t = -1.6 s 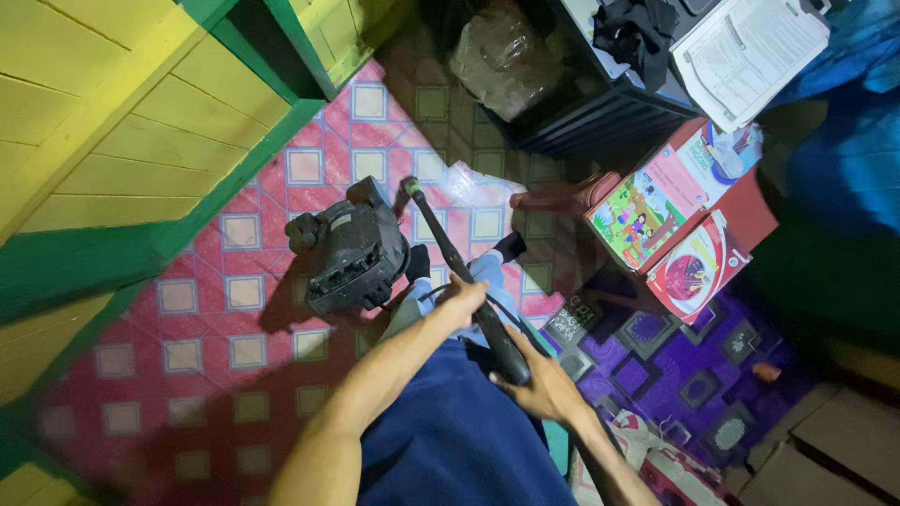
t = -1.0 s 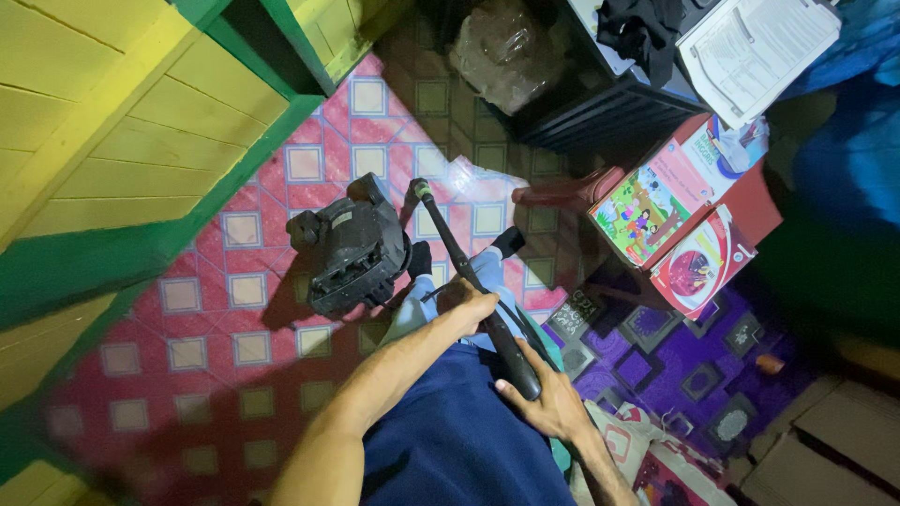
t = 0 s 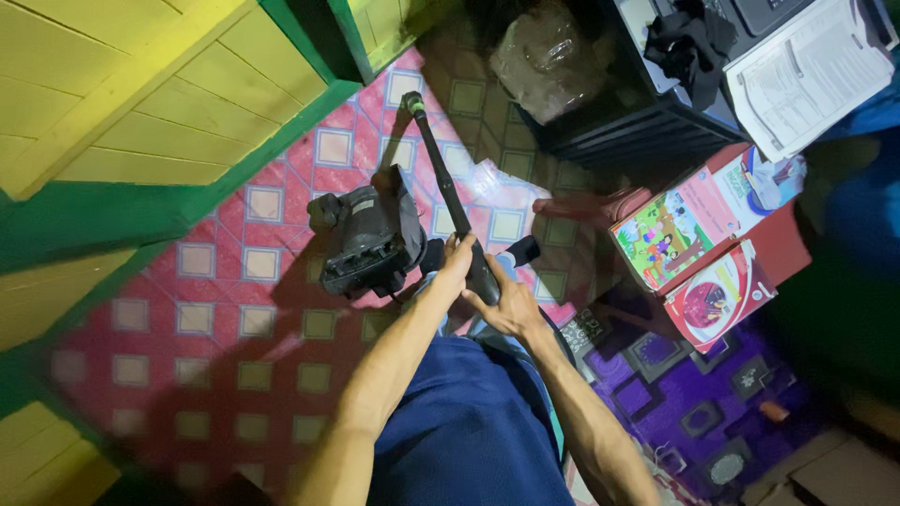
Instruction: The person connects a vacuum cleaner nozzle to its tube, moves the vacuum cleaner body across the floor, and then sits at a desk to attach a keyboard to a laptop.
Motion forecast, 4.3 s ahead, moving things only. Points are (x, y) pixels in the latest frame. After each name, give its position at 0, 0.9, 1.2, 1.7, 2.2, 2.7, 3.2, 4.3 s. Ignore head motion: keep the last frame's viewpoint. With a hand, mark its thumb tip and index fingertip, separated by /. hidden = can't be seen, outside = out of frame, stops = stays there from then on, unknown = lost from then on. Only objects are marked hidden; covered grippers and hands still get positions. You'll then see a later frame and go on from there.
black vacuum wand with green-tipped nozzle: (451, 200) (494, 268) (496, 275) (467, 228) (447, 194) (445, 186) (469, 226) (454, 202)
left hand: (475, 232)/(471, 231) (520, 293)/(506, 282) (524, 301)/(517, 297) (487, 256)/(472, 248) (460, 238)/(469, 247) (452, 224)/(465, 237) (482, 245)/(489, 260) (472, 231)/(480, 249)
right hand: (464, 296)/(489, 253) (517, 372)/(543, 326) (517, 383)/(540, 336) (484, 330)/(505, 282) (465, 294)/(483, 244) (461, 284)/(482, 235) (490, 331)/(508, 278) (477, 304)/(493, 253)

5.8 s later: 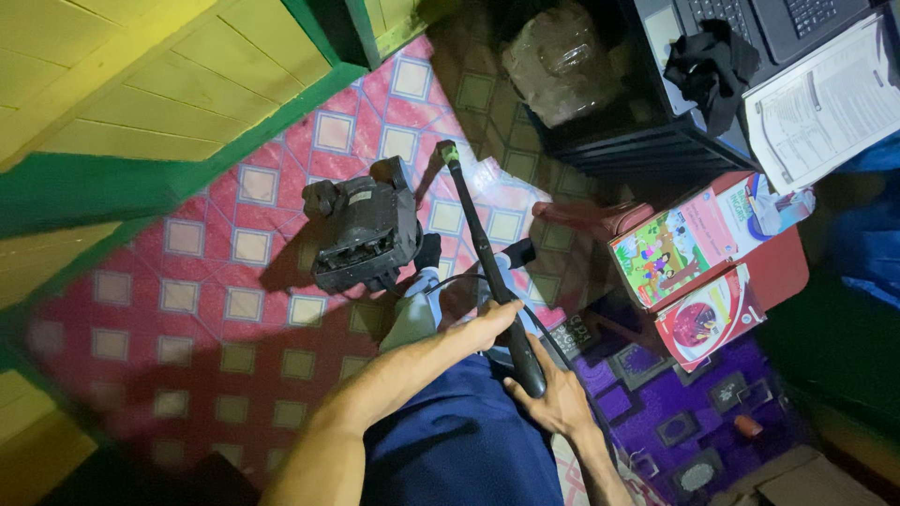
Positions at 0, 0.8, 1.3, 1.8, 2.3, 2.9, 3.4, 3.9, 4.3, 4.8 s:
black vacuum wand with green-tipped nozzle: (487, 260) (464, 210) (456, 195) (493, 272) (490, 270) (467, 226) (448, 189) (455, 185) (482, 244) (494, 271)
left hand: (521, 303)/(517, 318) (491, 246)/(493, 260) (481, 227)/(482, 243) (517, 295)/(517, 308) (513, 295)/(507, 308) (486, 250)/(483, 266) (460, 221)/(461, 239) (465, 216)/(471, 237) (498, 274)/(496, 290) (510, 302)/(504, 314)
right hand: (507, 383)/(531, 330) (479, 323)/(499, 270) (471, 307)/(493, 255) (512, 388)/(538, 334) (515, 385)/(537, 330) (488, 338)/(510, 287) (456, 296)/(481, 249) (464, 289)/(489, 240) (496, 361)/(521, 310) (509, 390)/(535, 338)

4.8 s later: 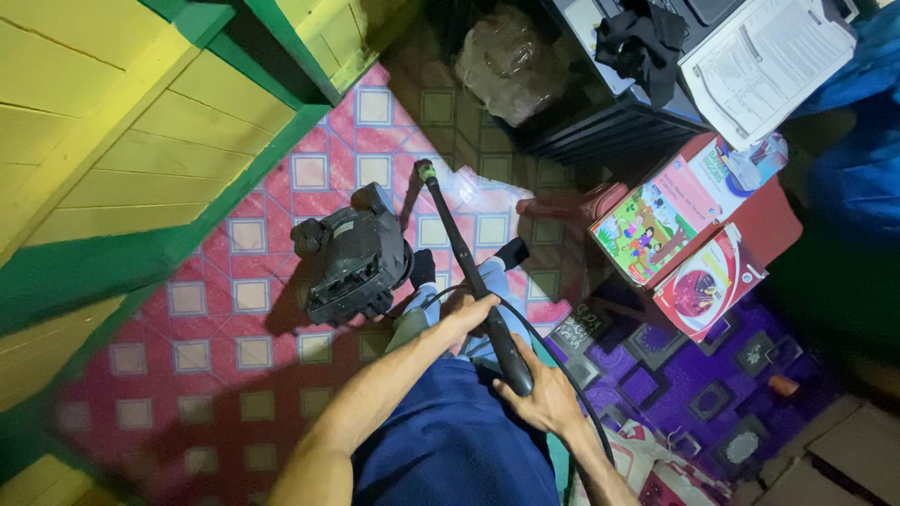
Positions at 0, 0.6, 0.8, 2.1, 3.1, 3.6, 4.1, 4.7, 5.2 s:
black vacuum wand with green-tipped nozzle: (471, 273) (435, 212) (428, 204) (466, 262) (460, 272) (462, 280) (441, 247) (445, 249) (475, 300)
left hand: (496, 300)/(493, 312) (456, 236)/(458, 250) (448, 228)/(449, 242) (492, 287)/(489, 298) (487, 296)/(484, 309) (485, 306)/(479, 321) (463, 270)/(465, 283) (467, 269)/(466, 284) (499, 326)/(493, 338)
right hand: (497, 385)/(517, 331) (456, 314)/(472, 261) (446, 305)/(464, 253) (495, 371)/(514, 314) (480, 380)/(503, 329) (482, 393)/(503, 337) (460, 355)/(480, 298) (464, 356)/(483, 299) (496, 421)/(518, 360)

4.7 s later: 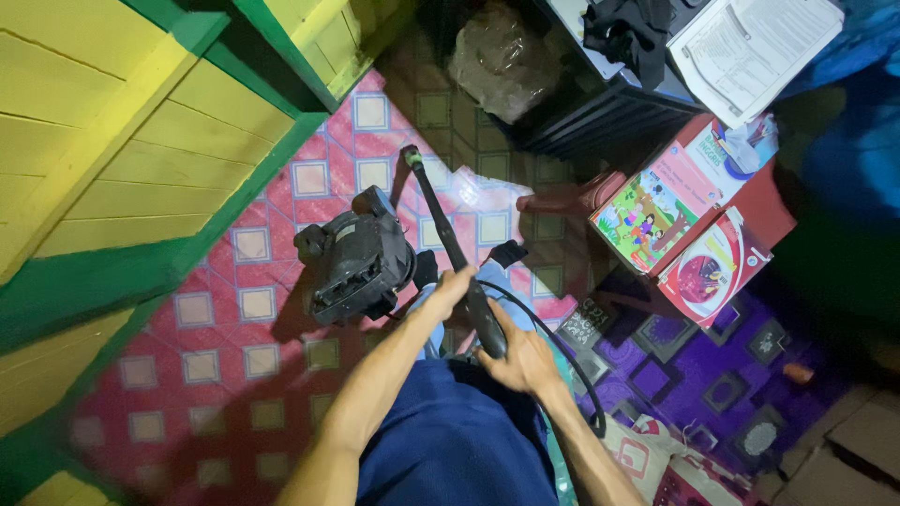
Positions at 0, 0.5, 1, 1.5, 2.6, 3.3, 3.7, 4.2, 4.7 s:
black vacuum wand with green-tipped nozzle: (451, 247) (485, 296) (461, 259) (431, 221) (483, 284) (442, 224) (439, 219) (472, 289) (437, 252)
left hand: (474, 267)/(474, 282) (510, 322)/(504, 335) (485, 283)/(483, 297) (453, 240)/(457, 254) (518, 311)/(513, 322) (470, 249)/(467, 260) (467, 245)/(461, 253) (502, 303)/(465, 281) (466, 265)/(433, 250)
right hand: (477, 351)/(492, 293) (512, 414)/(530, 352) (490, 367)/(505, 310) (454, 321)/(470, 266) (511, 392)/(529, 335) (464, 323)/(480, 270) (463, 319)/(478, 266) (512, 398)/(523, 338) (474, 347)/(483, 292)

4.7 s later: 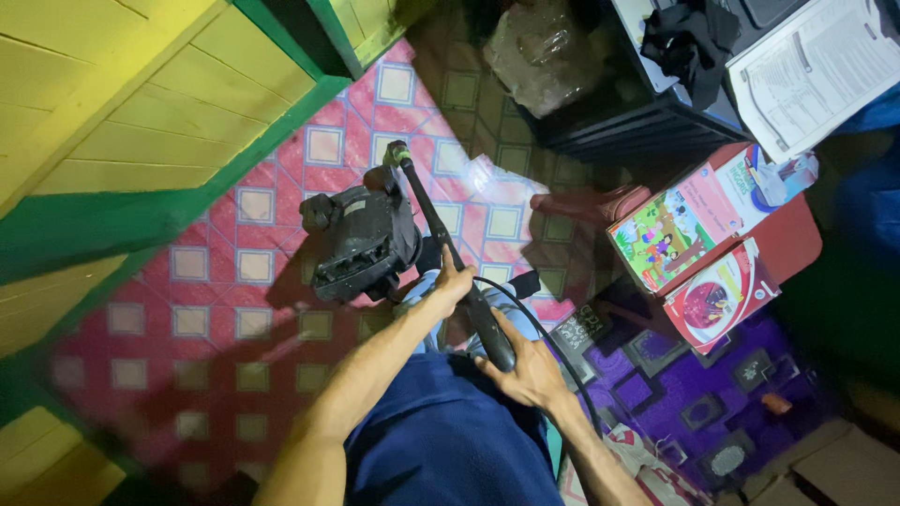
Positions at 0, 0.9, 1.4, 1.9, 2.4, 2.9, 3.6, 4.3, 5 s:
black vacuum wand with green-tipped nozzle: (449, 253) (426, 217) (498, 286) (518, 302) (474, 229) (443, 193) (433, 201) (351, 216) (341, 222)
left hand: (474, 268)/(441, 246) (448, 224)/(420, 209) (505, 293)/(473, 268) (513, 314)/(483, 285) (480, 246)/(453, 226) (457, 223)/(458, 235) (445, 232)/(452, 252) (363, 247)/(375, 262) (340, 302)/(339, 315)
right hand: (477, 363)/(494, 306) (448, 323)/(461, 272) (506, 407)/(535, 349) (515, 432)/(545, 373) (483, 347)/(507, 289) (451, 306)/(472, 251) (433, 296)/(458, 245) (328, 303)/(375, 262) (346, 305)/(365, 293)

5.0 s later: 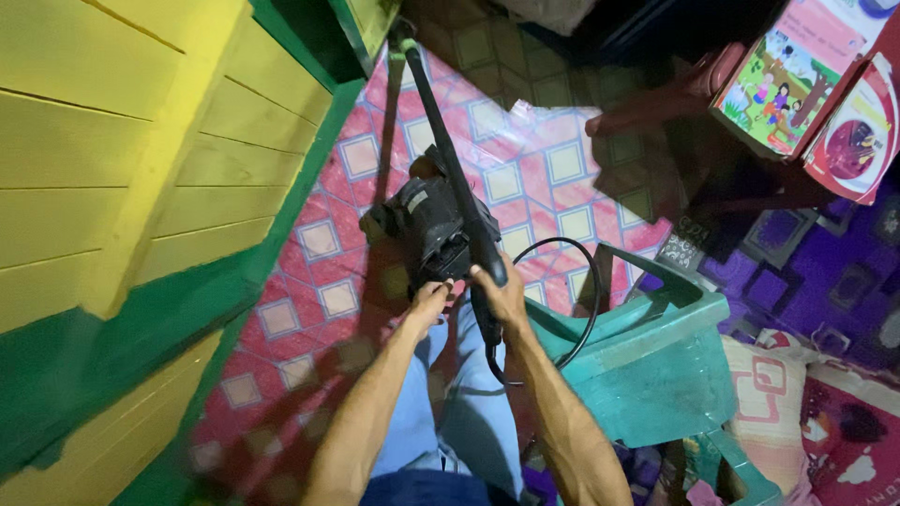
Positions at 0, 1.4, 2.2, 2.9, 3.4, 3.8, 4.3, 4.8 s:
black vacuum wand with green-tipped nozzle: (456, 176) (427, 175) (416, 173) (409, 197) (427, 151) stops
black wheeled vacuum cleaner body: (435, 225) (405, 238) (386, 242) (376, 254) (385, 244) stops
left hand: (451, 280)/(453, 294) (386, 294)/(385, 263) (363, 285)/(364, 277) (390, 308)/(380, 291) (407, 294)/(395, 272) (442, 218)/(427, 187) (530, 131)/(519, 94) (630, 77)/(625, 36)
right hand: (477, 269)/(487, 253) (423, 291)/(425, 290) (402, 309)/(407, 308) (421, 320)/(442, 309) (454, 293)/(477, 276) (510, 222)/(532, 210) (584, 148)/(605, 131) (684, 87)/(709, 67)

